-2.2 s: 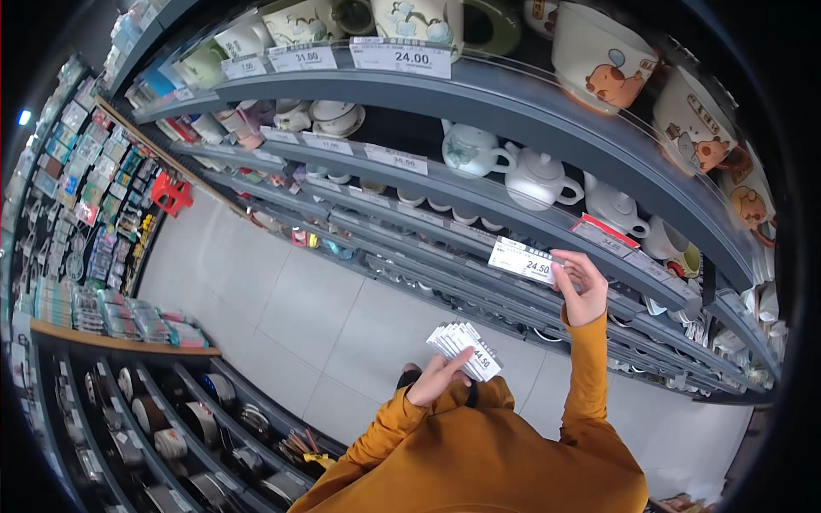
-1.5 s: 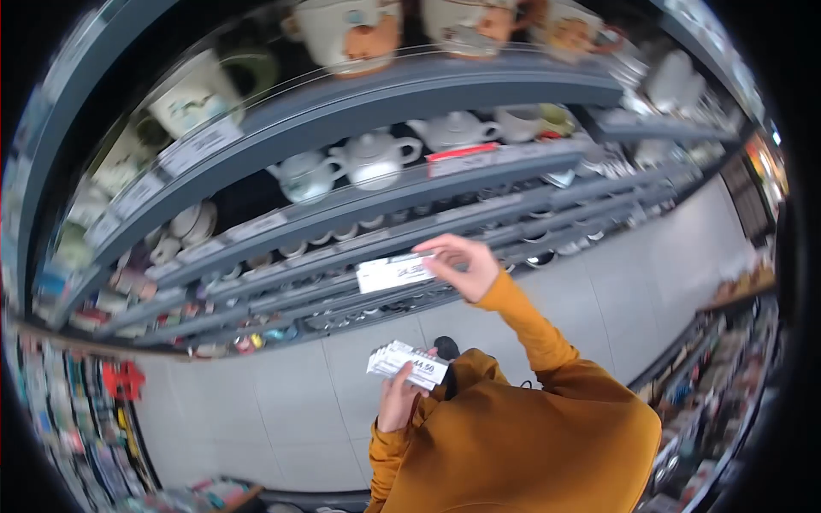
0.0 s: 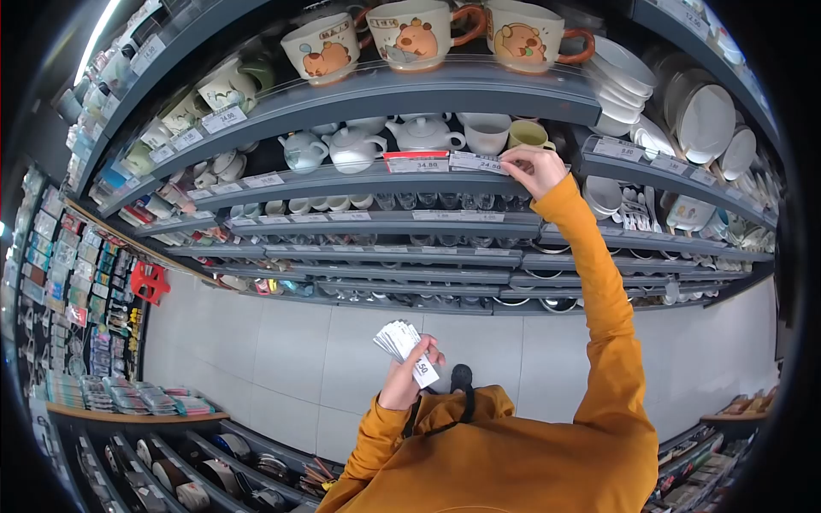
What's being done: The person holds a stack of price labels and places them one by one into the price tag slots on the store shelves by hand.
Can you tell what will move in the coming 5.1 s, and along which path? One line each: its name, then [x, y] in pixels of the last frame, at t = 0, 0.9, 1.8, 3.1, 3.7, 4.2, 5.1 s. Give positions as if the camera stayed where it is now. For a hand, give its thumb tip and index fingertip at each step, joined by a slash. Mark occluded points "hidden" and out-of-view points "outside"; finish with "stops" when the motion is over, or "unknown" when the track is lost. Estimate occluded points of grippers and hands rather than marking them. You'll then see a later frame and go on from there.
stack of white price labels: [405, 350] [413, 290] [399, 301] [328, 254] [292, 226] [280, 223] [357, 271]
24.50 price label: [478, 163] [482, 164] [482, 146] [477, 165] stops
38.50 price label: hidden [446, 263] [429, 276] [346, 204] [344, 154] [345, 167] [352, 170]
44.50 price label: [416, 358] [430, 298] [417, 309] [353, 263] [314, 228] [300, 222] [378, 259]
left hand: [423, 340]/[433, 343] [442, 273]/[445, 276] [420, 283]/[425, 287] [339, 236]/[349, 229] [298, 219]/[314, 202] [283, 214]/[304, 197] [368, 269]/[380, 251]
right hand: [505, 166]/[506, 162] [521, 176]/[519, 174] [513, 147]/[507, 144] [355, 198]/[349, 188] [344, 146]/[345, 140] [340, 165]/[345, 158] [395, 259]/[398, 247]

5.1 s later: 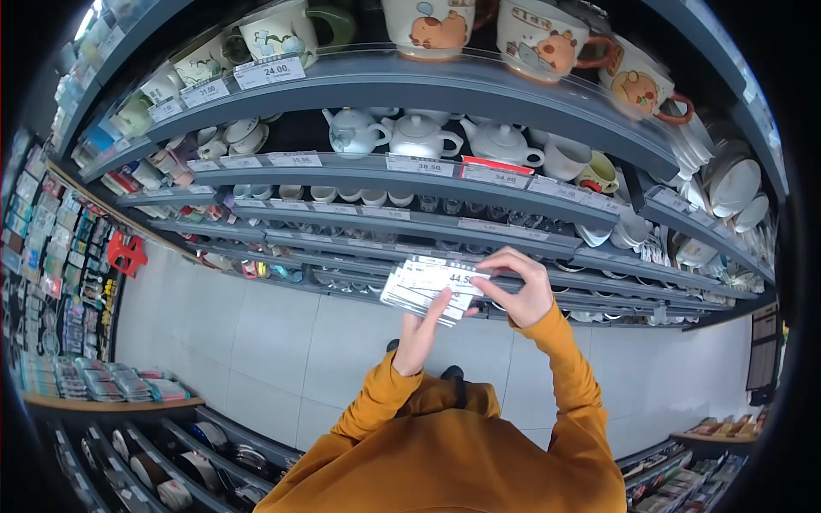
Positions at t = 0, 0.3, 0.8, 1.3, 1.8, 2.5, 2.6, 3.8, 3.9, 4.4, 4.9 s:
stack of white price labels: [427, 291] [458, 335] [376, 332] [282, 321] [276, 322] [279, 325] [279, 323] [313, 386] [322, 399] [347, 450] [331, 448]
44.50 price label: [444, 276] [476, 304] [414, 243] [339, 151] [349, 150] [360, 150] [359, 159] stops
38.50 price label: hidden [464, 331] [385, 326] [289, 316] [283, 318] [286, 319] [286, 318] [330, 381] [339, 396] [399, 427] [364, 424]
left hand: [446, 292]/[454, 270] [466, 331]/[482, 315] [375, 330]/[389, 323] [279, 321]/[297, 315] [274, 323]/[298, 320] [276, 325]/[298, 321] [276, 324]/[299, 321] [324, 392]/[334, 382] [333, 406]/[342, 395] [351, 455]/[371, 445] [336, 455]/[356, 445]
right hand: [479, 285]/[482, 270] [510, 318]/[511, 310] [440, 262]/[440, 248] [353, 154]/[357, 150] [361, 151]/[367, 147] [369, 154]/[380, 150] [361, 154]/[368, 146] [349, 397]/[355, 395] [356, 411]/[363, 407] [414, 450]/[413, 442] [385, 449]/[401, 423]

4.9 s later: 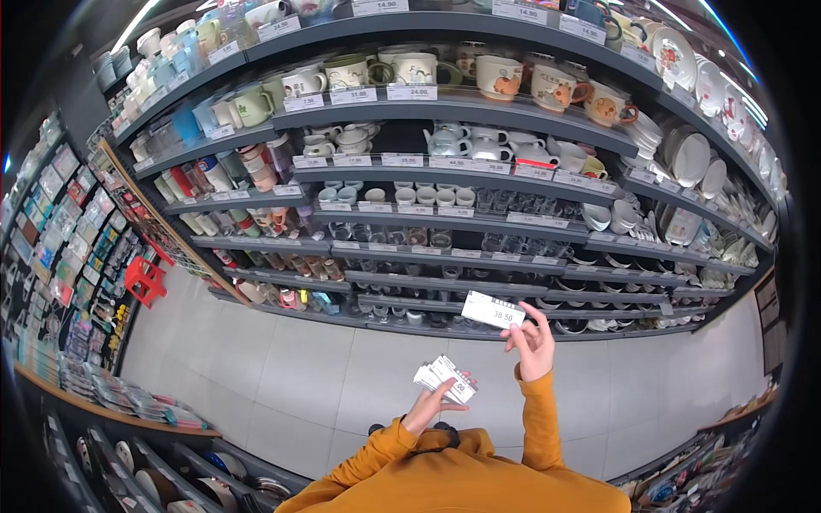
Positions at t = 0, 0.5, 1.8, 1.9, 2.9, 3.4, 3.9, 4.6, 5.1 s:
stack of white price labels: [444, 380] [419, 377] [401, 372] [376, 370] [198, 336] [180, 280] [166, 261] [156, 253] [160, 252]
38.50 price label: [494, 312] [479, 260] [411, 293] [387, 305] [205, 303] [214, 249] [215, 232] [218, 237] [213, 239]
47.00 price label: [452, 380] [427, 376] [408, 372] [383, 370] [201, 334] [182, 277] [168, 259] [158, 253] [164, 251]
left hand: [453, 380]/[465, 375] [427, 376]/[441, 371] [408, 368]/[420, 365] [380, 366]/[394, 363] [197, 331]/[208, 327] [180, 274]/[188, 271] [164, 257]/[172, 256] [156, 250]/[162, 250] [161, 252]/[166, 251]
right hand: [514, 327]/[521, 302] [507, 280]/[517, 246] [436, 305]/[439, 280] [408, 316]/[414, 293] [214, 303]/[216, 297] [221, 249]/[224, 249] [221, 230]/[224, 229] [222, 237]/[225, 236] [165, 254]/[169, 253]

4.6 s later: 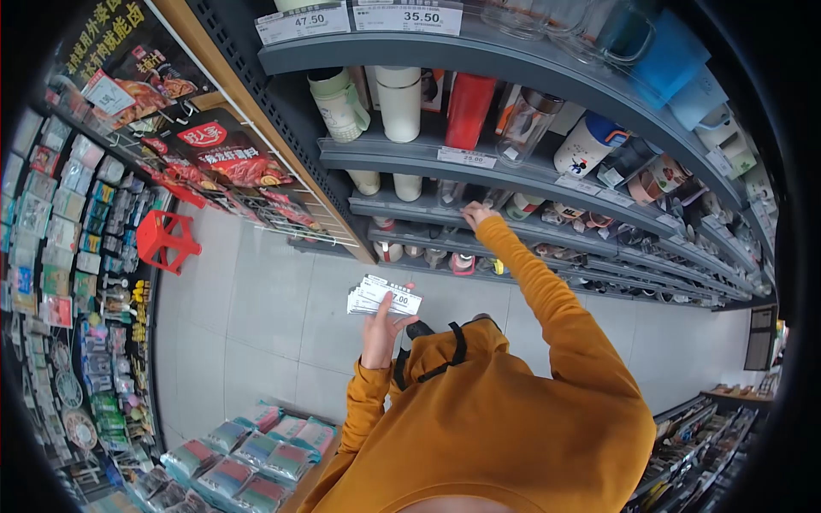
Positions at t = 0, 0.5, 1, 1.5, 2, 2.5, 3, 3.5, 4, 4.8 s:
stack of white price labels: [384, 299] [444, 314] [535, 440] [541, 475] [511, 436] [496, 403] [612, 382] [618, 389] [609, 388] [584, 418]
47.00 price label: [391, 298] [460, 307] [554, 418] [560, 450] [527, 419] [510, 387] [643, 314] [655, 200] [646, 210] [647, 212]
1.80 price label: hidden hidden hidden hidden hidden hidden [615, 384] [621, 389] [612, 387] [590, 416]
left hand: [388, 294]/[397, 285] [464, 318]/[467, 307] [558, 440]/[563, 424] [562, 476]/[569, 459] [528, 440]/[532, 429] [513, 409]/[517, 394] [621, 388]/[622, 377] [626, 389]/[627, 380] [618, 386]/[617, 376] [594, 420]/[591, 413]
right hand: [464, 216]/[463, 211] [481, 322]/[482, 314] [574, 447]/[588, 428] [582, 471]/[595, 456] [542, 446]/[551, 428] [536, 409]/[539, 395] [658, 334]/[658, 327] [674, 211]/[671, 206] [667, 215]/[663, 207] [599, 418]/[597, 414]

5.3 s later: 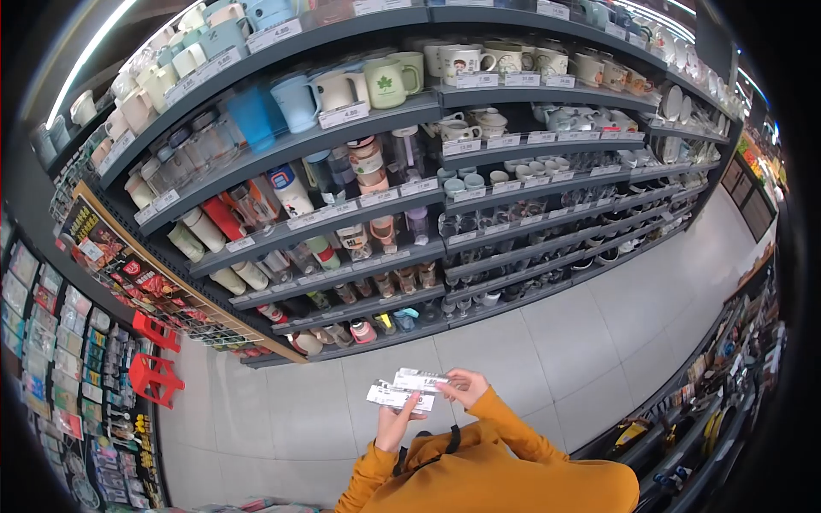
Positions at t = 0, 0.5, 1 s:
stack of white price labels: [399, 398] [527, 374] [549, 371]
1.80 price label: [421, 381] [562, 283] [619, 237]
left hand: [415, 396]/[416, 387] [537, 371]/[541, 365] [558, 367]/[561, 362]
right hand: [439, 388]/[443, 384] [581, 287]/[581, 287] [639, 242]/[640, 244]

